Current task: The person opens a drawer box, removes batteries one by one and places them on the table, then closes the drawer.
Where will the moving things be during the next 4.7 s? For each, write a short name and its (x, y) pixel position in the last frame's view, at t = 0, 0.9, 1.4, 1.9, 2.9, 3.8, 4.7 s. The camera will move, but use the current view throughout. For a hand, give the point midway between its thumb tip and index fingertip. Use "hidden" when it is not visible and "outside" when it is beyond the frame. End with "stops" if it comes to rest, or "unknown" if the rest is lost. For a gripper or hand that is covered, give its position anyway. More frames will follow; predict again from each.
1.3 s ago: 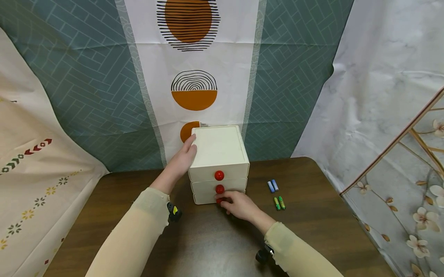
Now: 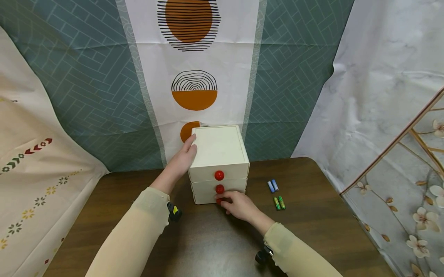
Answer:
white drawer with red knob: (214, 198) (214, 198) (214, 198) (214, 198) (215, 201) (216, 205) (218, 207)
right hand: (216, 202) (216, 203) (216, 203) (216, 204) (214, 209) (214, 215) (215, 222)

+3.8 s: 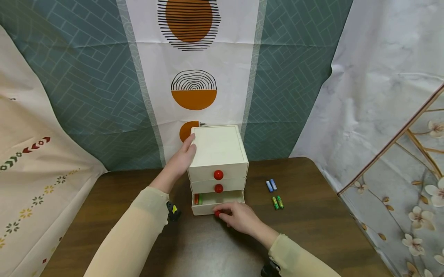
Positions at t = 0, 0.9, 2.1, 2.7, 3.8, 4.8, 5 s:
white drawer with red knob: (215, 204) (217, 207) (217, 208) (218, 211) stops
right hand: (213, 215) (214, 221) (214, 224) (215, 231) (215, 238) (217, 236) (216, 230)

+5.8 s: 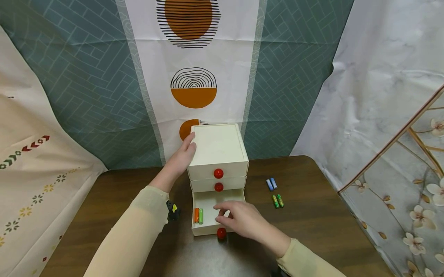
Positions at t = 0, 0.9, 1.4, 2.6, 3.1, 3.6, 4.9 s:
right hand: (212, 216) (210, 212) (207, 213) (202, 215) (201, 216) stops

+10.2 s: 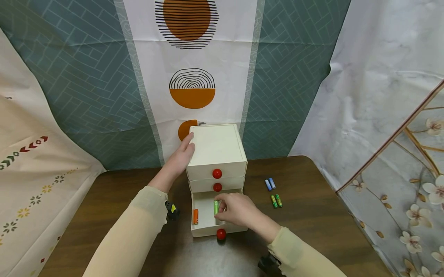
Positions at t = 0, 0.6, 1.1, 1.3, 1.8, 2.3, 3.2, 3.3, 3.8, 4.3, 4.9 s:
light green battery: (216, 208) (221, 205) (226, 203) (228, 203) (234, 201) (238, 200) (250, 200) (251, 199) (262, 200) (268, 201) (272, 204)
right hand: (214, 210) (218, 208) (223, 206) (225, 205) (231, 203) (236, 202) (248, 202) (250, 201) (260, 202) (265, 204) (269, 206)

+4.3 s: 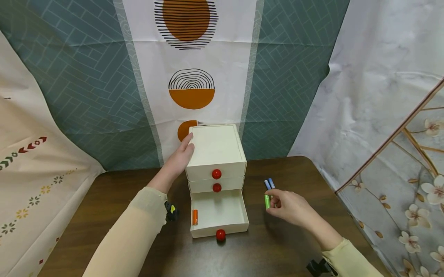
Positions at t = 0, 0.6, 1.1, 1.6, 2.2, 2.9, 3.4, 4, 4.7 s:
light green battery: (267, 202) (272, 204) (275, 208) (279, 215) (279, 221) stops
right hand: (264, 204) (269, 206) (272, 211) (276, 217) (276, 224) stops

